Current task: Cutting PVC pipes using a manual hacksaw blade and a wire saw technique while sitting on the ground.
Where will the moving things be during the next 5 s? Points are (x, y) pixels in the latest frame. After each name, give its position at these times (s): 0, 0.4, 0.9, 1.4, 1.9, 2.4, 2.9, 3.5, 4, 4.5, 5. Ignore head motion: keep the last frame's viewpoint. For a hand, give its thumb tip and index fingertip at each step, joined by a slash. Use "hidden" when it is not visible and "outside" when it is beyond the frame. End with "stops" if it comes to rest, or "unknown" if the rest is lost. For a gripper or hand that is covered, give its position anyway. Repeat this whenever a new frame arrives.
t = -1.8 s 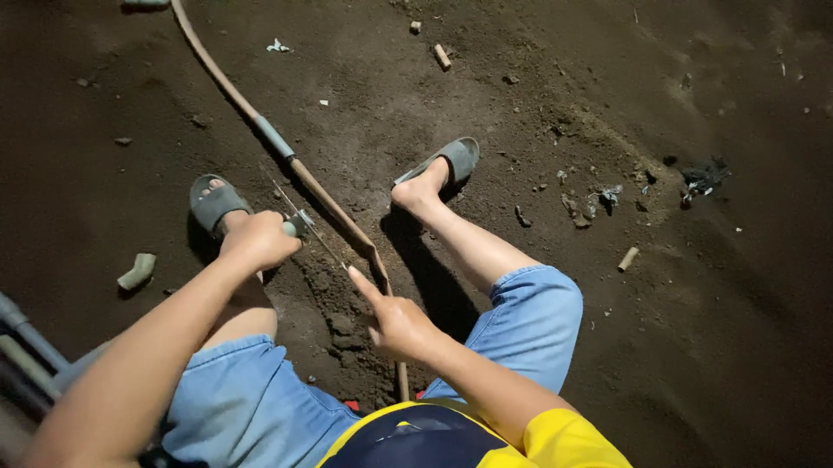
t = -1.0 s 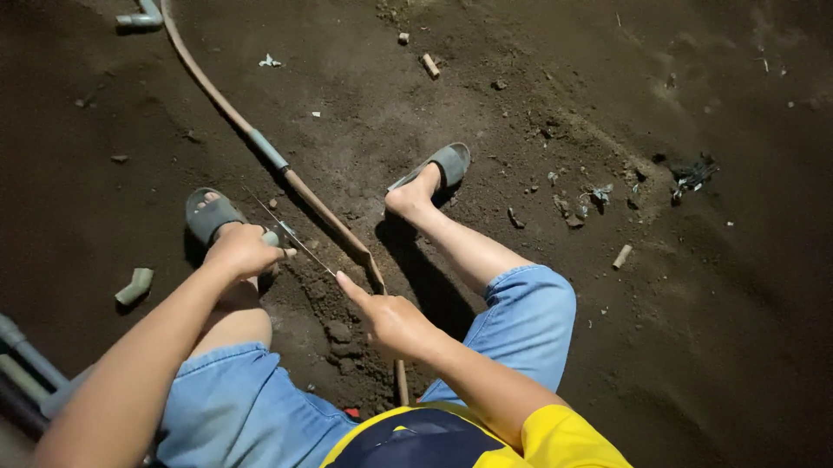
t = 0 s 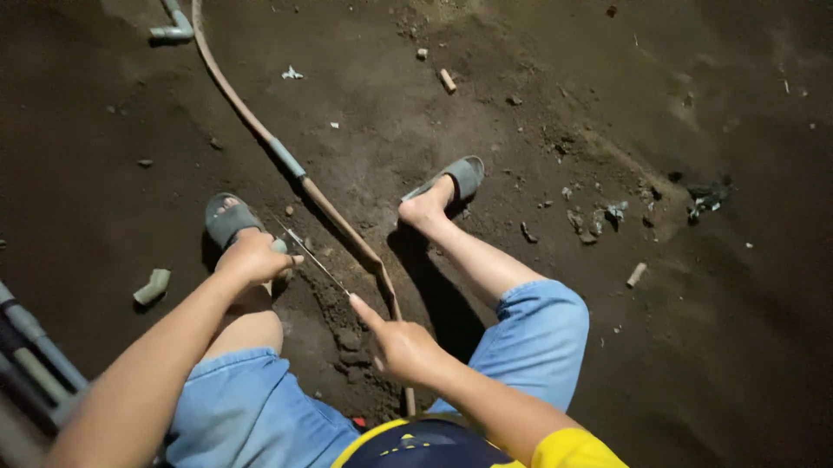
hacksaw blade: (316, 261) (309, 240) (305, 233) (297, 220) (321, 231) (325, 232) (326, 218) (318, 234) (319, 240) (308, 226) (313, 239)
grey PVC pipe with socket end: (280, 246) (278, 225) (288, 235) (284, 234) (292, 222) (304, 232) (312, 232) (295, 228) (297, 237) (294, 233) (289, 235)
left hand: (310, 263)/(283, 256) (281, 254)/(275, 247) (304, 256)/(278, 250) (297, 256)/(272, 248) (311, 243)/(289, 236) (314, 245)/(292, 243) (321, 254)/(302, 245) (299, 248)/(285, 245) (307, 255)/(286, 246) stops
right hand: (375, 330)/(349, 275) (366, 338)/(354, 280) (353, 331)/(345, 272) (348, 327)/(342, 267) (366, 327)/(359, 269) (372, 330)/(368, 271) (364, 325)/(361, 263) (387, 329)/(357, 269) (387, 332)/(355, 277) (381, 328)/(352, 270) (384, 334)/(354, 277)

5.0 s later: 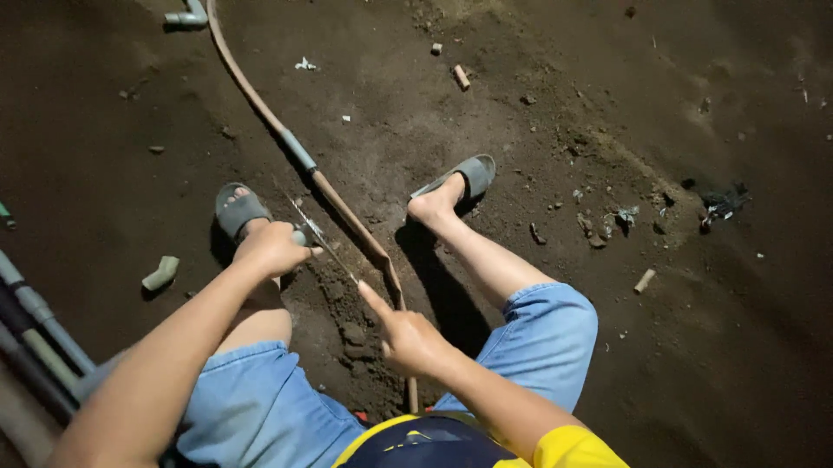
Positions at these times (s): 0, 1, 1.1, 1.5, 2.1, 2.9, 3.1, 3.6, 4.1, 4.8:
hacksaw blade: (324, 242) (336, 238) (345, 248) (334, 238) (324, 238) (333, 236) (335, 219) stops
grey PVC pipe with socket end: (299, 237) (312, 229) (321, 233) (315, 236) (292, 225) (317, 233) (325, 233) stops
left hand: (318, 252)/(297, 248) (330, 250)/(304, 251) (334, 249)/(307, 255) (330, 251)/(303, 249) (312, 247)/(291, 244) (324, 253)/(305, 246) (331, 252)/(314, 246) (332, 255)/(318, 247) (322, 249)/(310, 240) (324, 250)/(312, 241)
right hand: (391, 337)/(363, 280) (391, 344)/(375, 282) (393, 347)/(381, 286) (388, 338)/(374, 278) (384, 340)/(368, 280) (381, 323)/(372, 270) (386, 309)/(375, 263) (399, 312)/(370, 259) (398, 316)/(371, 261) (393, 320)/(376, 267)

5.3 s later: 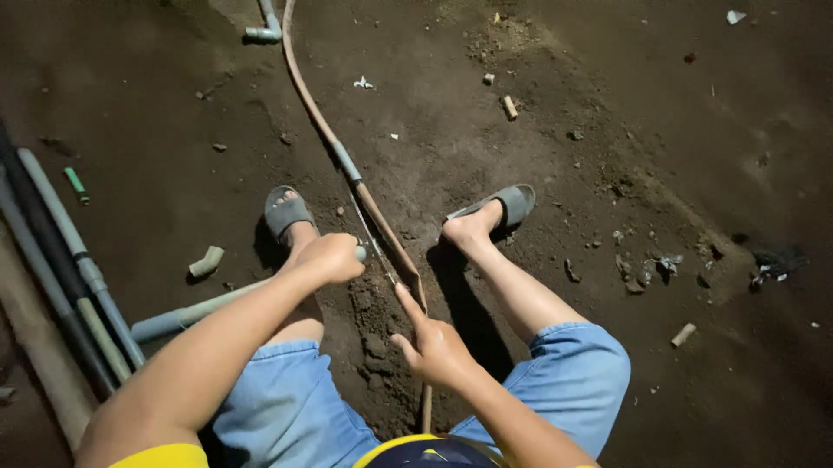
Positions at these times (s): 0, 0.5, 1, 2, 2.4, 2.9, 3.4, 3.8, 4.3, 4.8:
hacksaw blade: (374, 242) (368, 237) (354, 244) (442, 158) (370, 211) (337, 240) (356, 256) (363, 246) (373, 262) (360, 271)
grey PVC pipe with socket end: (359, 254) (357, 252) (356, 241) (366, 239) (345, 237) (320, 249) (346, 253) (361, 232) (356, 251) (327, 252)
left hand: (354, 267)/(345, 257) (355, 270)/(345, 259) (340, 250)/(330, 250) (377, 253)/(361, 254) (356, 256)/(341, 250) (334, 266)/(313, 265) (359, 272)/(337, 268) (372, 250)/(353, 250) (363, 275)/(345, 262) (342, 271)/(322, 259)
right hand: (401, 333)/(400, 282) (411, 329)/(398, 281) (415, 338)/(397, 282) (431, 298)/(439, 257) (421, 314)/(413, 278) (406, 335)/(382, 290) (423, 349)/(402, 306) (430, 342)/(409, 296) (418, 357)/(403, 297) (411, 369)/(396, 308)

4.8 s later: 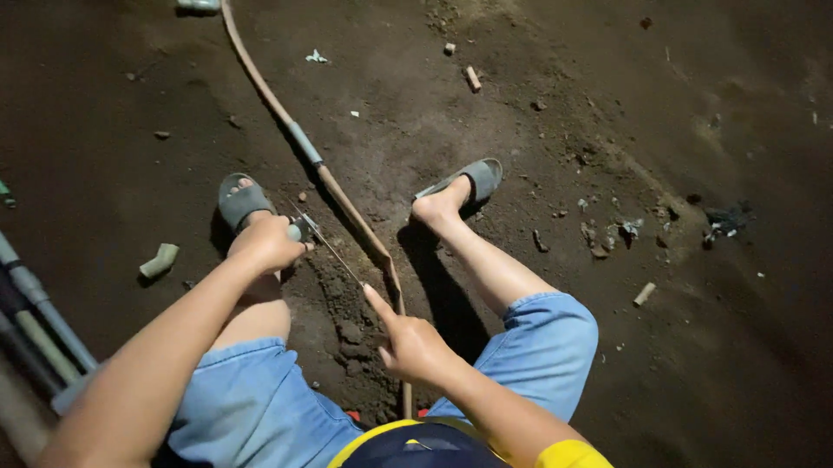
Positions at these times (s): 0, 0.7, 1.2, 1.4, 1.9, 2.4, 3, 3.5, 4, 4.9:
hacksaw blade: (331, 248) (340, 247) (340, 227) (339, 237) (338, 237) (336, 243) (341, 247) (334, 241) (334, 248) (328, 238)
grey PVC pipe with socket end: (295, 231) (313, 235) (325, 238) (323, 244) (325, 247) (312, 238) (309, 230) (311, 237) (304, 234) (309, 241)
left hand: (312, 250)/(291, 239) (322, 250)/(305, 242) (328, 257)/(313, 245) (328, 264)/(313, 249) (328, 265)/(314, 255) (322, 257)/(305, 249) (322, 250)/(301, 246) (320, 258)/(299, 255) (316, 251)/(293, 250) (317, 260)/(291, 263)
right hand: (388, 344)/(370, 284) (387, 342)/(376, 282) (382, 335)/(375, 276) (382, 336)/(373, 280) (395, 332)/(374, 278) (398, 340)/(373, 281) (397, 347)/(375, 287) (386, 344)/(371, 279) (374, 344)/(369, 279) (363, 343)/(363, 278)

